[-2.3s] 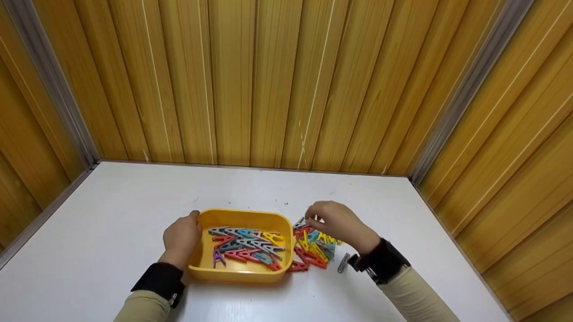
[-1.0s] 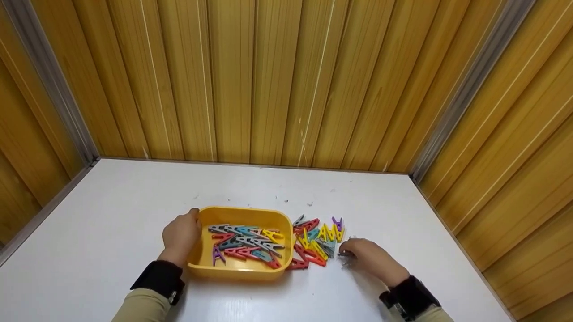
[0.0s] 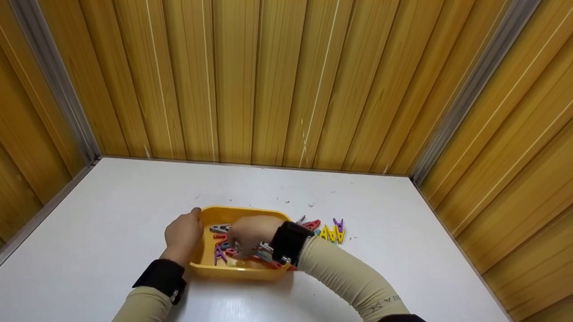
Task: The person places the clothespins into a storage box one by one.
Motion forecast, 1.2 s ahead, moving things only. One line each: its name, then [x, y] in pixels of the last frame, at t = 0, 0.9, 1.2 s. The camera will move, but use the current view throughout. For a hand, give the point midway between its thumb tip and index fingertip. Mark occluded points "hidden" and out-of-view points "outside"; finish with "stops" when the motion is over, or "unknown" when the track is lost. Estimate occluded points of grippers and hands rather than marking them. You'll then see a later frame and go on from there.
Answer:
right hand: [248, 254] [262, 265] [266, 264]

